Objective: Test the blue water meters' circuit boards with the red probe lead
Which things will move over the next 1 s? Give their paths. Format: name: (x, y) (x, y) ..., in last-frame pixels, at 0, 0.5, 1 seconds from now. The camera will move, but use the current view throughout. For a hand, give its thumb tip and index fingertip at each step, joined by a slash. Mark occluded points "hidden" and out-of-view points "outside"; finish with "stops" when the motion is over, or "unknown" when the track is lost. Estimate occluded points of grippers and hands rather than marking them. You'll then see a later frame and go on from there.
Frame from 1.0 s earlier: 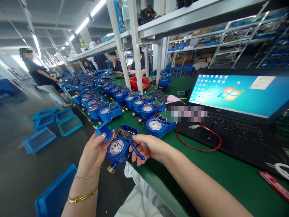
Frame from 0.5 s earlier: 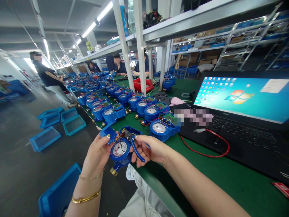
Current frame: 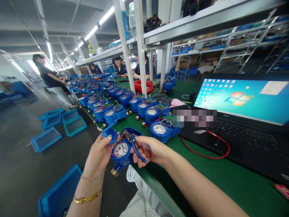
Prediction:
blue-handled cutting pliers: (135, 146) (139, 152) (138, 150)
right hand: (136, 140)/(132, 152) (140, 144)/(136, 159) (140, 142)/(136, 157)

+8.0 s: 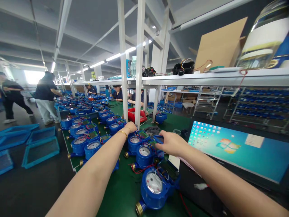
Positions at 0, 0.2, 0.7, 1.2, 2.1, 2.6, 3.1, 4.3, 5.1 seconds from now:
blue-handled cutting pliers: (158, 139) (147, 134) (146, 131) (150, 131) (144, 134) (143, 132) hidden hidden hidden
blue water meter: (158, 186) (158, 186) (158, 186) (158, 186) (158, 186) (158, 186) (158, 186) outside outside
left hand: (140, 127)/(137, 126) (139, 129)/(136, 127) (139, 129)/(136, 128) (139, 129)/(138, 129) (137, 130)/(135, 130) (136, 130)/(134, 130) (147, 141)/(145, 137) outside outside
right hand: (158, 144)/(159, 138) (147, 138)/(151, 133) (144, 135)/(148, 135) (144, 129)/(147, 134) (141, 128)/(142, 138) (141, 126)/(142, 134) (156, 125)/(157, 127) outside outside

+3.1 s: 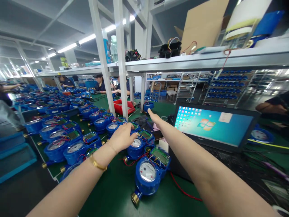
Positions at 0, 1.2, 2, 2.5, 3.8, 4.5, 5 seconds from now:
blue water meter: (151, 171) outside outside outside hidden outside outside
red probe lead: (190, 195) (190, 195) (190, 195) (196, 194) outside outside outside
left hand: (136, 134)/(134, 130) outside outside outside unknown
right hand: (144, 115)/(145, 117) outside (216, 213)/outside (187, 161)/(188, 157) outside outside outside

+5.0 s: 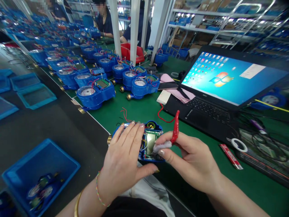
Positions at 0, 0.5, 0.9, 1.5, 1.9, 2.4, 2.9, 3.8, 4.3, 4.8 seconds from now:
blue water meter: (142, 144) (147, 142) (146, 143) (148, 142) (146, 143) (145, 142) (146, 143) (146, 143) (143, 142) (141, 142)
red probe lead: (176, 122) (197, 113) (211, 120) (199, 119) (199, 118) (196, 117) (194, 118) (198, 118) (179, 123) (163, 123)
left hand: (158, 168)/(144, 129) (149, 148)/(147, 129) (145, 144)/(145, 127) (141, 146)/(149, 135) (139, 151)/(149, 158) (144, 150)/(146, 156) (142, 149)/(146, 154) (144, 149)/(148, 150) (149, 162)/(147, 129) (148, 158)/(147, 130)
right hand: (158, 149)/(157, 148) (179, 130)/(177, 131) (176, 142)/(173, 141) (170, 143)/(165, 143) (170, 143)/(165, 144) (170, 142)/(165, 143) (169, 142)/(165, 143) (169, 142)/(164, 141) (160, 150)/(158, 150) (153, 150)/(151, 150)

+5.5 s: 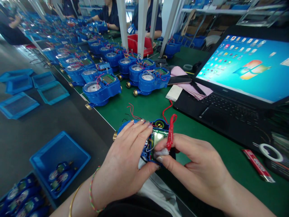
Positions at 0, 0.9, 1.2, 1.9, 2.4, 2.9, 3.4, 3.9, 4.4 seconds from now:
red probe lead: (172, 124) (160, 125) (159, 123) (160, 123) (165, 125) (166, 125) (166, 124) (162, 123) (160, 122)
left hand: (154, 161)/(154, 130) (144, 154)/(154, 129) (143, 153)/(152, 128) (147, 155)/(154, 128) (155, 160)/(154, 130) (156, 163)/(155, 131) (155, 161)/(154, 131) (150, 154)/(154, 129) (147, 152)/(152, 128)

